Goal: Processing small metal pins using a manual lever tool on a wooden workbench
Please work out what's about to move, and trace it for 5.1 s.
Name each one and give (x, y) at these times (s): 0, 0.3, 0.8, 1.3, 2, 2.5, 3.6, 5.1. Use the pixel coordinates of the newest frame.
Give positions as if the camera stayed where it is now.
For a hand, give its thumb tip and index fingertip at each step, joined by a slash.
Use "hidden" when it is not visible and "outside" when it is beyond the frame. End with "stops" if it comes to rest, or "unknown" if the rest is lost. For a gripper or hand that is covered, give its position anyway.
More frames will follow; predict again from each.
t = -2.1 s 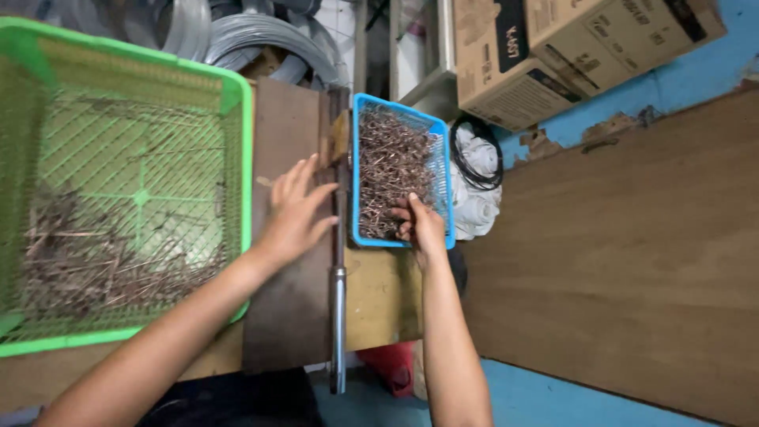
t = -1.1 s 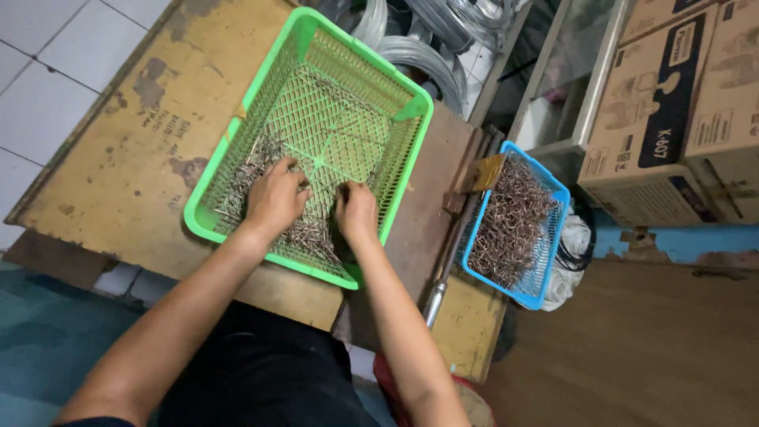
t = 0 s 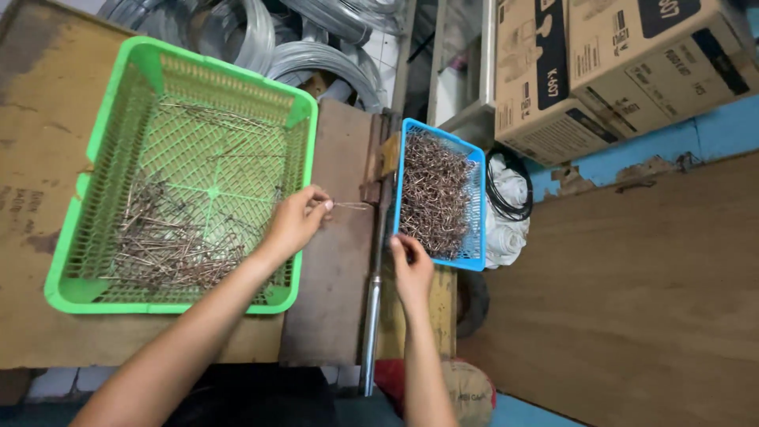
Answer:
metal lever with chrome handle: (376, 279) (378, 276) (412, 269) (401, 271) (385, 273) (379, 277) (386, 277) (379, 279)
small bunch of copper pins: (347, 205) (365, 179) (365, 168) (379, 173) (381, 174) (385, 171) (378, 174) (418, 247)
left hand: (334, 208)/(335, 201) (351, 177)/(347, 172) (353, 161)/(348, 160) (374, 169)/(371, 170) (375, 169)/(374, 168) (380, 164)/(377, 162) (375, 175)/(372, 170) (413, 246)/(404, 237)
right hand: (394, 241)/(395, 237) (386, 267)/(375, 279) (426, 265)/(405, 282) (408, 269)/(396, 281) (368, 262)/(374, 285) (357, 269)/(363, 291) (389, 258)/(372, 286) (436, 249)/(436, 250)

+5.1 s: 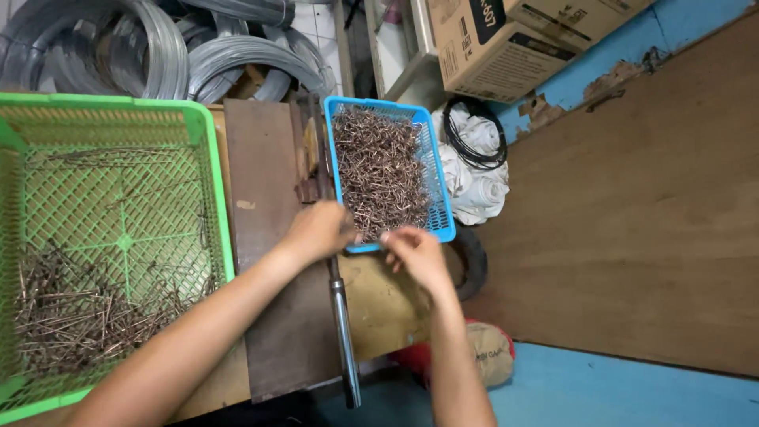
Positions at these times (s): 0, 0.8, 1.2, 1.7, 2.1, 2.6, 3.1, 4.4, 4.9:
metal lever with chrome handle: (336, 282) (336, 282) (336, 282) (336, 282) (336, 282) (334, 283) (352, 277) (329, 270) (342, 282)
small bunch of copper pins: hidden hidden hidden (169, 257) (252, 234) (292, 180) (292, 167) (310, 170) (304, 170)
left hand: (358, 241)/(349, 234) (115, 294)/(102, 272) (112, 290)/(107, 287) (141, 268)/(139, 251) (233, 235)/(233, 220) (276, 183)/(272, 178) (275, 164)/(270, 164) (303, 168)/(301, 166) (299, 171)/(294, 169)
right hand: (385, 238)/(386, 238) (174, 274)/(174, 269) (164, 276)/(172, 269) (188, 255)/(188, 251) (263, 235)/(262, 232) (322, 276)/(323, 280) (353, 263)/(339, 275) (326, 270)/(311, 298) (319, 294)/(324, 308)

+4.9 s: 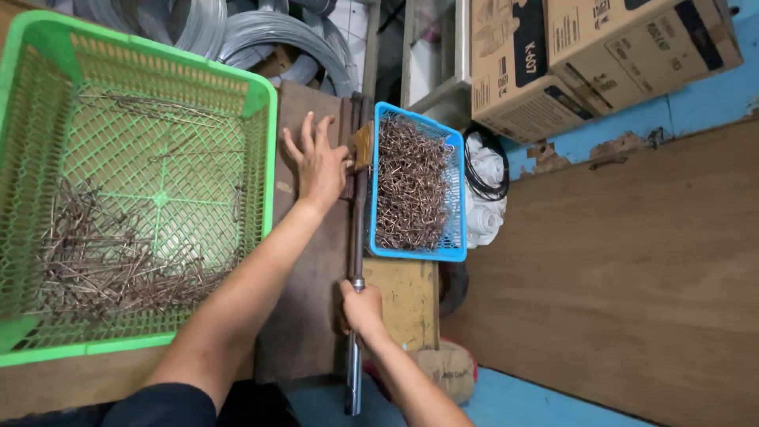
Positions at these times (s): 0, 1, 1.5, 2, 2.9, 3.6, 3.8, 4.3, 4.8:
metal lever with chrome handle: (357, 279) (357, 277) (395, 269) (399, 270) (358, 286) stops
small bunch of copper pins: (353, 165) (353, 165) (353, 172) (352, 195) (410, 239) hidden hidden hidden hidden
left hand: (348, 164)/(344, 161) (348, 164)/(348, 162) (349, 172)/(348, 168) (347, 194)/(344, 190) (404, 237)/(403, 229) (298, 212)/(303, 204) (217, 233)/(219, 222) (122, 259)/(118, 244) (161, 266)/(158, 251)
right hand: (334, 286)/(336, 300) (346, 270)/(339, 292) (422, 252)/(377, 282) (425, 246)/(382, 277) (416, 242)/(415, 241) (404, 205)/(396, 207) (285, 213)/(288, 207) (169, 268)/(168, 260) (207, 246)/(213, 239)

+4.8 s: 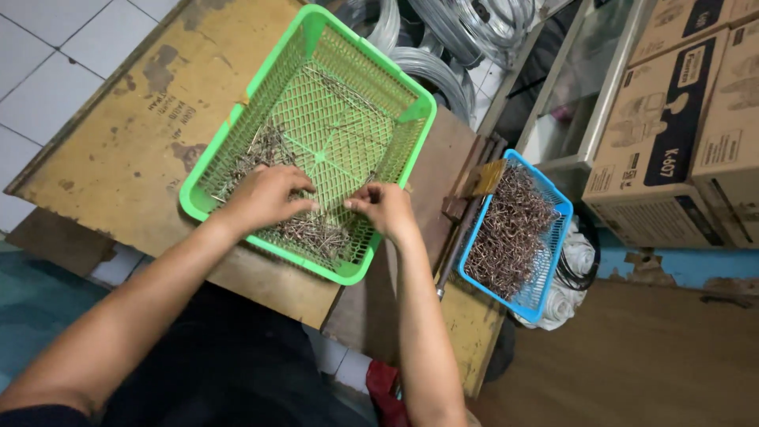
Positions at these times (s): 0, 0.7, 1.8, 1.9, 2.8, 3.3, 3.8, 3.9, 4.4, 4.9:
metal lever with chrome handle: (441, 288) (441, 288) (441, 288) (441, 288) (441, 288) (471, 295) (479, 296) (478, 294) (466, 293) (478, 296)
small bunch of copper pins: hidden (341, 186) (377, 197) (382, 199) (428, 208) (457, 186) (466, 181) stops
left hand: (316, 203)/(315, 192) (338, 185)/(340, 179) (367, 196)/(370, 189) (374, 196)/(376, 188) (415, 204)/(416, 194) (447, 178)/(446, 174) (454, 174)/(454, 173) (454, 175)/(457, 172) (459, 178)/(457, 178) (462, 179)/(460, 177)
right hand: (345, 205)/(350, 202) (339, 205)/(340, 184) (384, 196)/(382, 201) (389, 200)/(386, 202) (461, 281)/(464, 281) (489, 292)/(458, 299) (498, 302)/(467, 301) (495, 301)/(470, 295) (481, 298)/(457, 297) (477, 295)/(470, 299)

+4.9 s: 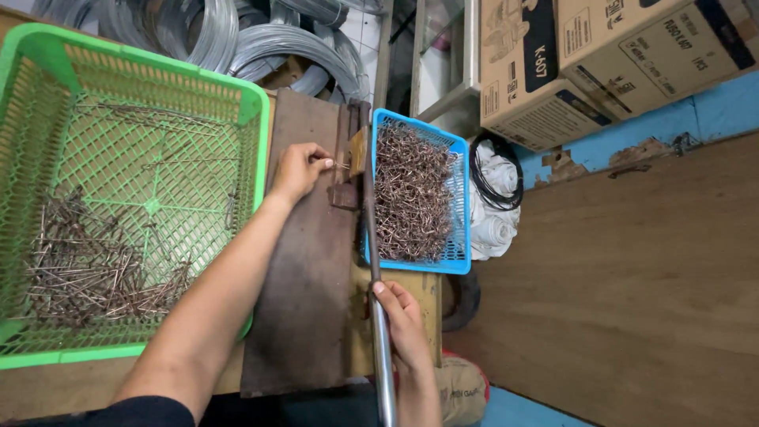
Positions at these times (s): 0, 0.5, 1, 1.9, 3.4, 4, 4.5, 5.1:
metal lever with chrome handle: (377, 288) (360, 290) (352, 293) (353, 294) (401, 264) (358, 292) (347, 296) (347, 296)
small bunch of copper pins: (340, 165) (348, 171) (352, 171) (352, 167) (348, 178) (333, 178) (351, 270) hidden
left hand: (333, 162)/(330, 160) (342, 169)/(340, 166) (344, 170)/(343, 166) (344, 167)/(339, 164) (343, 177)/(341, 172) (321, 183)/(326, 174) (348, 271)/(345, 267) (361, 256)/(368, 248)
right hand: (377, 287)/(373, 293) (361, 291)/(356, 294) (339, 289)/(340, 301) (331, 294)/(335, 309) (438, 249)/(382, 279) (365, 285)/(346, 307) (373, 297)/(368, 296) (427, 253)/(419, 253)

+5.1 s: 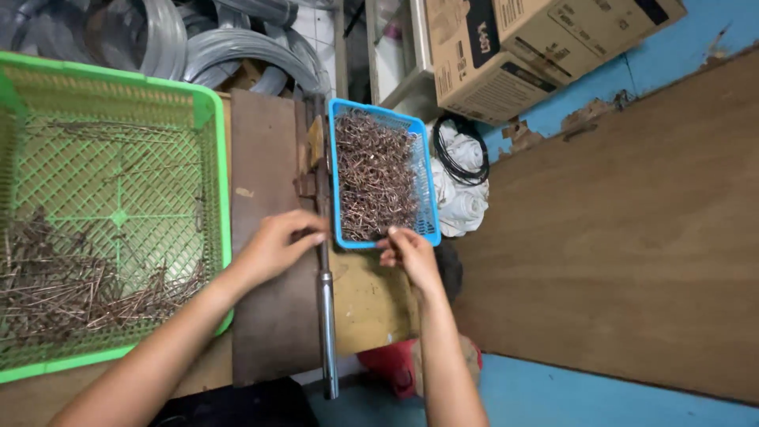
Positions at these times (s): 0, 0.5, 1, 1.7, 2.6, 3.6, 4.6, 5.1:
metal lever with chrome handle: (325, 276) (325, 276) (325, 276) (325, 276) (341, 269) (341, 265) (329, 276) (331, 279)
small bunch of copper pins: hidden hidden hidden (206, 223) (290, 160) (305, 161) stops
left hand: (324, 236)/(330, 229) (111, 265)/(96, 240) (53, 262)/(60, 251) (192, 225)/(198, 216) (273, 162)/(272, 159) (298, 160)/(296, 160) (304, 158)/(301, 155) (306, 161)/(301, 155)
right hand: (391, 229)/(385, 232) (163, 247)/(170, 251) (116, 245)/(117, 230) (207, 225)/(212, 197) (350, 255)/(330, 267) (345, 254)/(332, 262) (305, 267)/(313, 297) (310, 285)/(318, 298)

